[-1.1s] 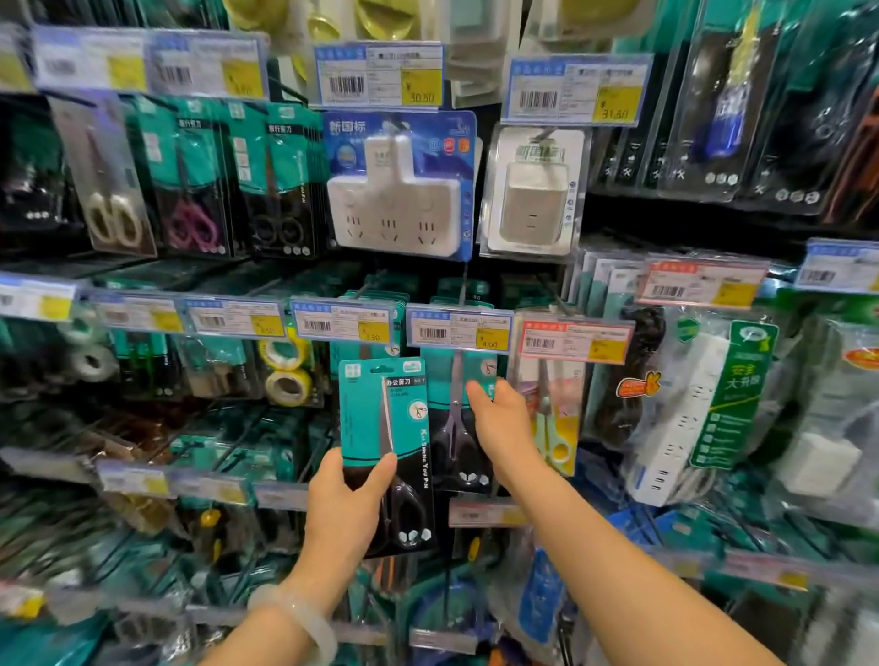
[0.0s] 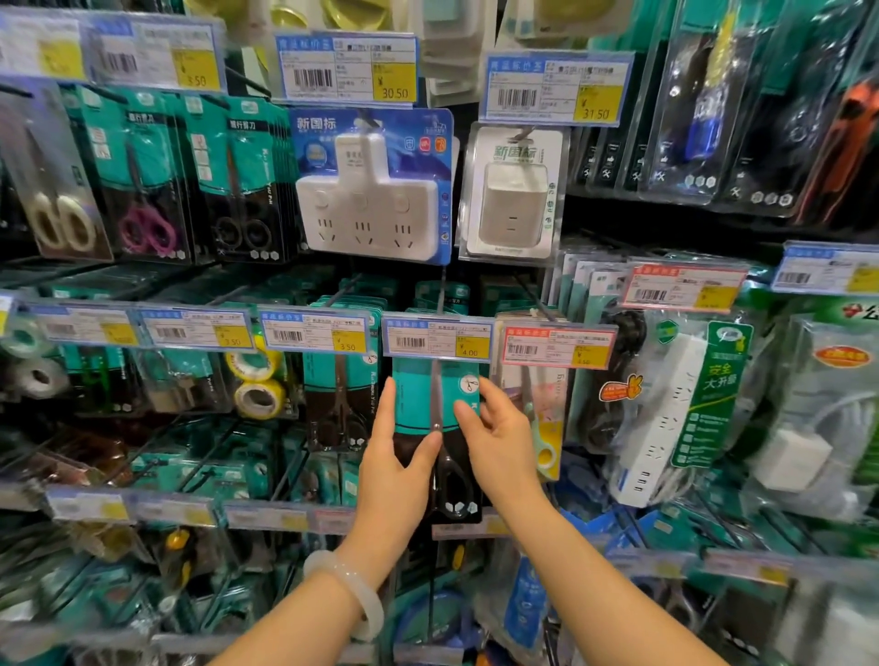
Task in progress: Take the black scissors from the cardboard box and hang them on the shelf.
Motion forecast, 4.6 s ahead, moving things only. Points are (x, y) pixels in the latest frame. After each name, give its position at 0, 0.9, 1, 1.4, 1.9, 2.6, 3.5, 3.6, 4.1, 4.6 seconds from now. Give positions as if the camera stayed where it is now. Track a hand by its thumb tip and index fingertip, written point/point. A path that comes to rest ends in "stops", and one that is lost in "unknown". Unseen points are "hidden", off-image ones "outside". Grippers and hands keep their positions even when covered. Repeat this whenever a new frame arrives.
black scissors in teal pack: (437, 433) (433, 401) stops
black scissors in teal pack: hidden outside outside outside outside outside outside outside outside (489, 585)
black scissors in teal pack: hidden hidden hidden hidden hidden hidden outside outside outside (580, 582)
left hand: (435, 429)/(392, 369) (543, 549)/(554, 480) (603, 592)/(617, 523) outside outside outside outside outside outside (488, 531)/(478, 511)
right hand: (459, 402)/(453, 375) (575, 559)/(569, 500) (643, 608)/(637, 550) outside outside outside outside outside outside (588, 558)/(575, 534)

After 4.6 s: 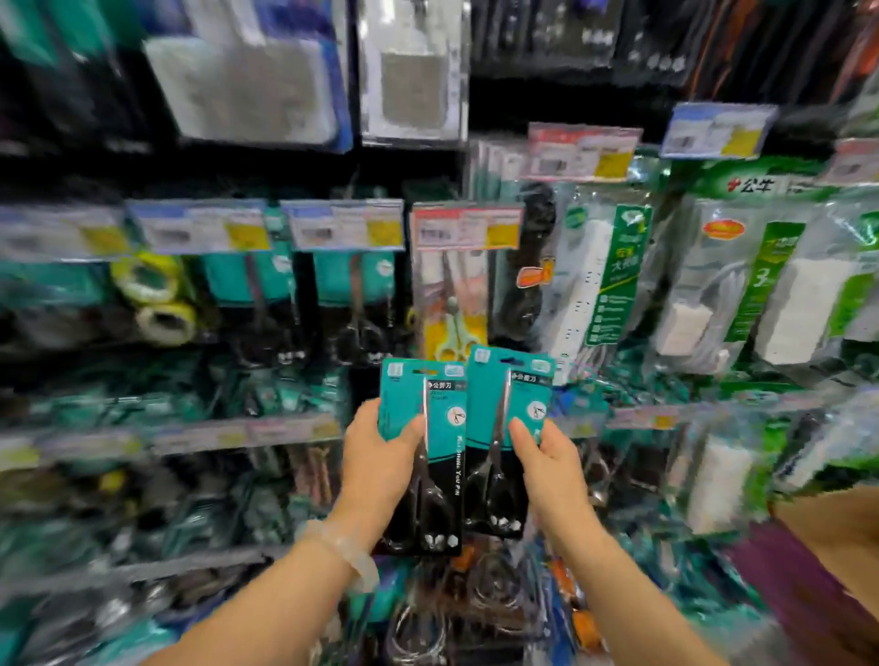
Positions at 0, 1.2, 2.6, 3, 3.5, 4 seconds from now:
black scissors in teal pack: (422, 456) (282, 398) (325, 374) (343, 315) (353, 314) (356, 298)
black scissors in teal pack: (503, 442) (353, 319) (340, 275) hidden hidden hidden
left hand: (419, 414)/(409, 399) (274, 356)/(264, 342) (325, 341)/(311, 324) (349, 277)/(338, 254) (350, 272)/(342, 255) (353, 324)/(302, 286)
right hand: (510, 423)/(499, 406) (365, 290)/(357, 302) (352, 334)/(368, 317) (369, 280)/(369, 256) (373, 279)/(362, 250) (362, 318)/(371, 265)

